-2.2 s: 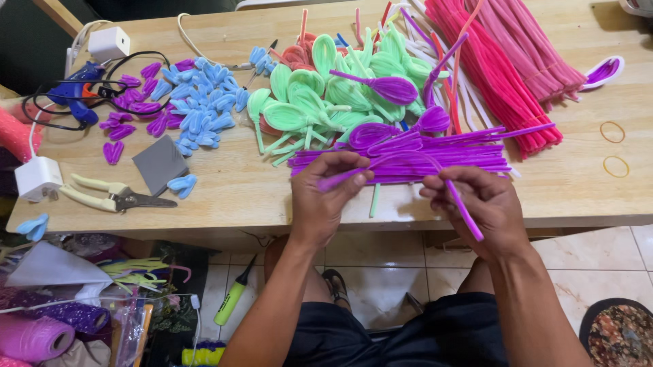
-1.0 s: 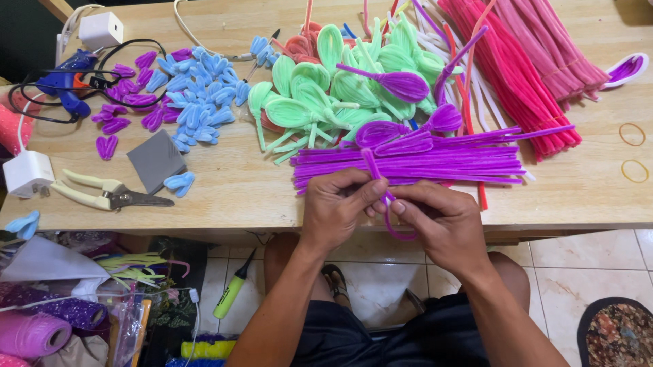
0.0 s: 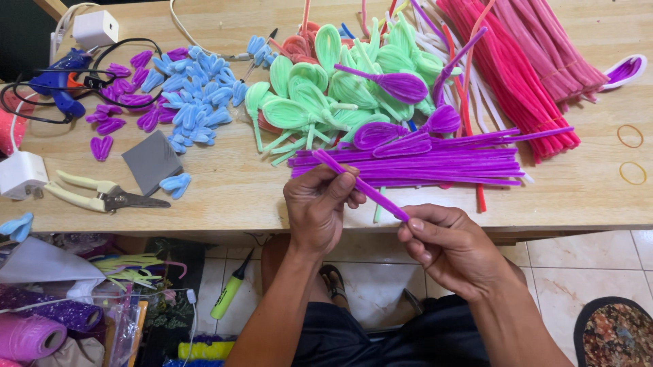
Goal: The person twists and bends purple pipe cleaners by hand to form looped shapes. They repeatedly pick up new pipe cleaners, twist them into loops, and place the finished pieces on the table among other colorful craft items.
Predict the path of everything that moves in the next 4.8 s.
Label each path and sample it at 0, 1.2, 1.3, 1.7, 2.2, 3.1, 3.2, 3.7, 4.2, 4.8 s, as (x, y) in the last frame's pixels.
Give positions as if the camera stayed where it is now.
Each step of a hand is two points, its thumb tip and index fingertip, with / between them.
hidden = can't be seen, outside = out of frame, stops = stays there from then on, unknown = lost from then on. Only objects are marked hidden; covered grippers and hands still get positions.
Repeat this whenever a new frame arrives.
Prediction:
purple pipe cleaner: (363, 187) (393, 196) (390, 195) (388, 204) (389, 209) (366, 207) (357, 203) (343, 212) (345, 206) (363, 219)
purple pipe cleaner: hidden hidden hidden hidden hidden (430, 163) (429, 165) (396, 216) (418, 213) (401, 225)
left hand: (350, 175)/(351, 171) (398, 207)/(393, 215) (392, 198)/(392, 207) (380, 183)/(382, 185) (378, 184)/(384, 181) (369, 170)/(381, 172) (367, 170)/(380, 168) (352, 161)/(359, 165) (344, 155)/(361, 159) (383, 183)/(385, 173)
right hand: (415, 225)/(401, 211) (401, 173)/(398, 179) (406, 172)/(402, 178) (396, 199)/(392, 203) (392, 207)/(388, 208) (441, 158)/(438, 154) (441, 161)/(435, 156) (410, 238)/(400, 233) (451, 221)/(433, 212) (414, 196)/(417, 191)

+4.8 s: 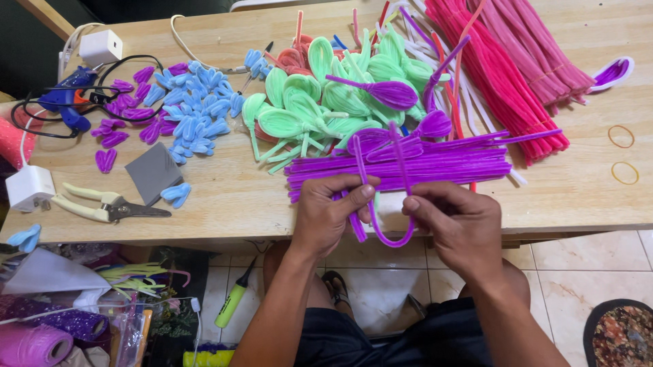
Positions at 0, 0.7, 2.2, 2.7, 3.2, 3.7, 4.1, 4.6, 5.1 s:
purple pipe cleaner: (393, 229) (374, 199) (361, 183) (360, 182) (358, 183) (355, 175) stops
left hand: (374, 188)/(376, 178) (380, 193)/(381, 190) (359, 178)/(362, 178) (357, 179)/(361, 179) (356, 178)/(359, 181) (373, 189)/(376, 186) stops
right hand: (406, 200)/(408, 195) (385, 212)/(377, 208) (399, 222)/(381, 217) (407, 215)/(389, 206) (400, 221)/(386, 218) (393, 210)/(382, 210) (391, 212)/(381, 215) stops

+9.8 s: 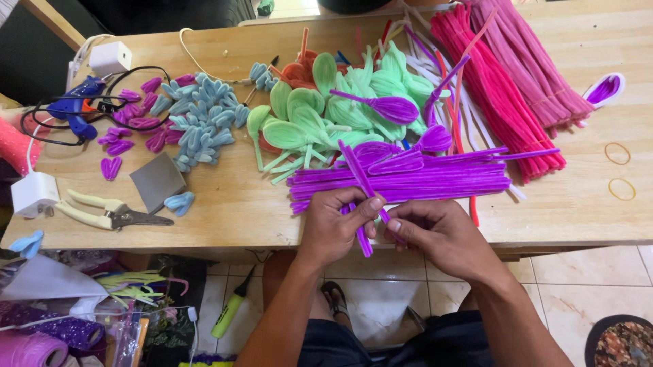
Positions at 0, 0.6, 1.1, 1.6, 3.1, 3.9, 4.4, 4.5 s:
purple pipe cleaner: (362, 240) (363, 241) (363, 241) (362, 241) (363, 241) (363, 234) (362, 238) (372, 220)
purple pipe cleaner: (365, 185) (365, 185) (365, 185) (365, 186) (365, 185) (379, 187) (392, 208) (395, 212)
left hand: (380, 200)/(381, 208) (380, 201)/(381, 208) (381, 201)/(382, 208) (380, 200)/(380, 206) (380, 199)/(381, 207) (385, 191)/(383, 207) (396, 219)/(390, 227) (397, 220)/(392, 228)
right hand: (389, 224)/(379, 224) (390, 225)/(380, 225) (390, 226)/(379, 226) (389, 225)/(379, 226) (389, 223)/(379, 222) (392, 194)/(380, 195) (387, 197)/(383, 202) (388, 198)/(390, 204)

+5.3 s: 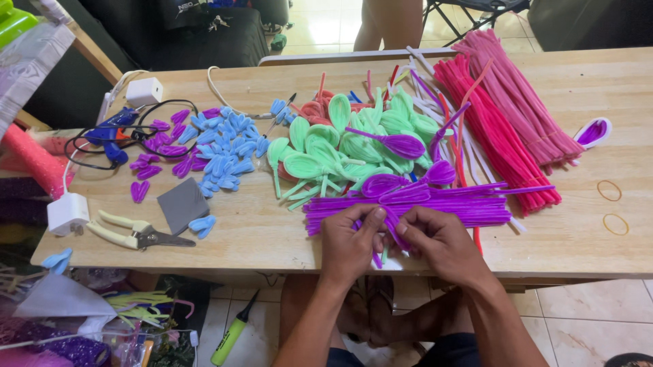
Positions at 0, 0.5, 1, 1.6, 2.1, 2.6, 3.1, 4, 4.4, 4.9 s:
purple pipe cleaner: (375, 257) (379, 257) (372, 232) (383, 229) (391, 240) (392, 231) (393, 248) (377, 227) stops
purple pipe cleaner: (394, 226) (395, 219) (408, 211) (391, 224) (408, 230) (452, 227) (399, 238) (393, 226) stops
folded purple pipe cleaner: (406, 194) (406, 194) (406, 194) (406, 194) (406, 194) (406, 194) (406, 194) (409, 190) (440, 155) (448, 159)
left hand: (380, 209)/(386, 210) (391, 207)/(397, 201) (368, 221)/(361, 192) (389, 212)/(396, 191) (390, 223)/(394, 203) (389, 216)/(383, 197) (397, 223)/(396, 206) (370, 207)/(369, 196) (373, 212)/(371, 203) (374, 210)/(374, 202)
right hand: (396, 226)/(394, 233) (399, 232)/(393, 238) (410, 218)/(399, 216) (393, 235)/(393, 244) (409, 228)/(406, 239) (460, 221)/(454, 240) (400, 234)/(403, 246) (411, 195)/(409, 190) (448, 161)/(453, 159) (405, 124)/(432, 79)

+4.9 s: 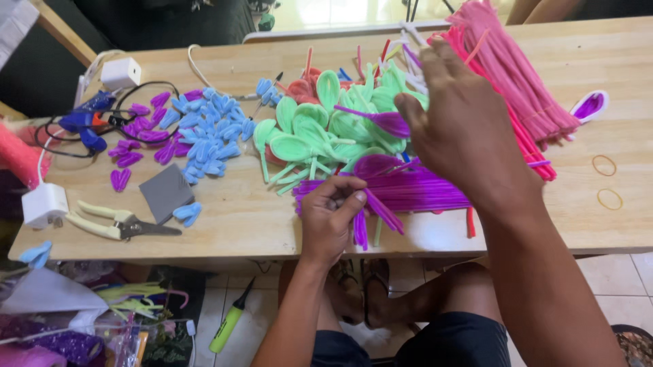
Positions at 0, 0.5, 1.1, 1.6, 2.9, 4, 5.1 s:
purple pipe cleaner: (369, 214) (362, 216) (363, 218) (367, 221) (367, 223) (365, 228) (364, 254)
purple pipe cleaner: (385, 212) (380, 212) (382, 212) (386, 217) (387, 217) (386, 224) (388, 256)
purple pipe cleaner: hidden hidden (402, 180) (403, 168) (371, 192) (387, 189) (390, 203)
left hand: (365, 193)/(365, 185) (358, 191)/(357, 180) (361, 191)/(359, 180) (367, 196)/(365, 184) (373, 196)/(373, 180) (379, 186)/(384, 188) (390, 218)/(398, 191)
right hand: (394, 99)/(423, 49) (405, 202)/(400, 189) (412, 202)/(398, 194) (416, 175)/(406, 170) (387, 198)/(382, 197) (410, 181)/(397, 183) (399, 195)/(389, 198)

